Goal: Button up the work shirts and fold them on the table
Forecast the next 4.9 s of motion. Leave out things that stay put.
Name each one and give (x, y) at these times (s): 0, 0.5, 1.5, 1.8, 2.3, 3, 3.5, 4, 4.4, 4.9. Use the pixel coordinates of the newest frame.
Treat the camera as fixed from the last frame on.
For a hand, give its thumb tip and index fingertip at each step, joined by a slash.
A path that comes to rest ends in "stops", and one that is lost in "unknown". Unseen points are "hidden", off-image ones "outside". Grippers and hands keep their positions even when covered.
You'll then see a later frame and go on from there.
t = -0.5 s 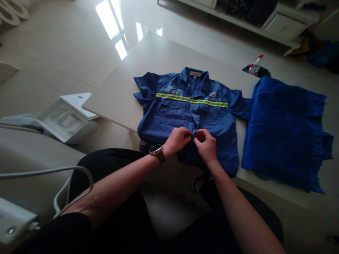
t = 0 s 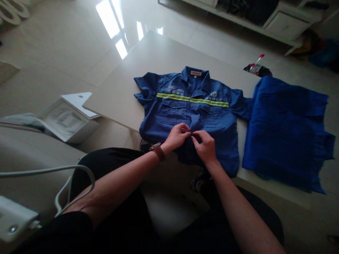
blue work shirt with yellow reflective stripe: (192, 120) (191, 121) (190, 122) (189, 121) (188, 125) (187, 130) stops
left hand: (191, 134)/(189, 131) (192, 133)/(186, 128) (189, 133)/(183, 129) (188, 133)/(183, 130) (186, 144)/(188, 140) (179, 140)/(180, 140) (185, 137)/(189, 135) (187, 136)/(187, 139) stops

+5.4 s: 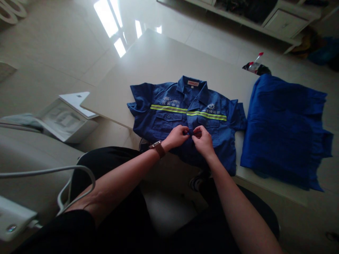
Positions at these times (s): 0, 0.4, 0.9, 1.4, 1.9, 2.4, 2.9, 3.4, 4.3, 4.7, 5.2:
left hand: (188, 136)/(189, 134) (183, 135)/(192, 134) (185, 134)/(186, 137) (189, 133)/(190, 136) (184, 132)/(187, 136) (191, 134)/(188, 138) (190, 132)/(187, 135) (188, 133)/(186, 131) (178, 128)/(181, 128) (189, 122)/(192, 123) (191, 120)/(192, 123)
right hand: (194, 136)/(193, 133) (190, 137)/(193, 133) (193, 137)/(195, 132) (194, 136)/(197, 131) (192, 133)/(193, 130) (192, 135)/(191, 135) (191, 134)/(189, 134) (192, 134)/(190, 135) (192, 124)/(192, 121) (197, 126)/(197, 128) (199, 127)/(198, 129)

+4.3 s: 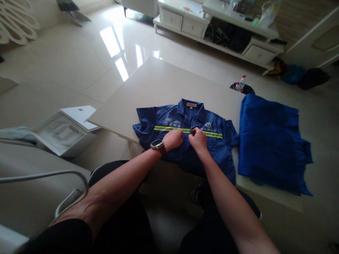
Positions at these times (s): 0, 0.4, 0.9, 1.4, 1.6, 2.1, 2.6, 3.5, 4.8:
left hand: (180, 140)/(182, 140) (189, 134)/(191, 135) (191, 132)/(192, 136) (193, 133)/(194, 137) (193, 133)/(194, 136) (194, 135)/(195, 136) (193, 134)/(192, 133) (191, 133)/(189, 134) (186, 130)/(185, 129)
right hand: (192, 136)/(191, 133) (196, 138)/(196, 139) (198, 138)/(198, 141) (197, 135)/(196, 138) (197, 134)/(195, 136) (196, 136)/(194, 135) (195, 134)/(194, 135) (193, 135)/(191, 137) (187, 137)/(187, 136)

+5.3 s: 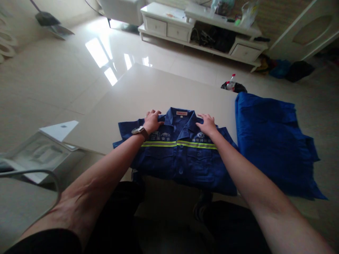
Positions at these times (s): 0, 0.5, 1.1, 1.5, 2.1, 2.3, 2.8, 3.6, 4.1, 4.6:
blue work shirt with yellow reflective stripe: (179, 154) (175, 139) (172, 140) (169, 140) (172, 136) (171, 135) (172, 136) (176, 126) (179, 136) (186, 183)
left hand: (163, 123)/(162, 115) (163, 99)/(160, 92) (128, 105)/(124, 104) unknown
right hand: (196, 124)/(197, 116) (196, 102)/(199, 97) (223, 128)/(225, 121) (230, 121)/(232, 117) (217, 100)/(224, 89) (200, 115)/(202, 108) (201, 136)/(201, 126) (201, 145)/(202, 132) (216, 186)/(205, 173) (258, 240)/(247, 222)

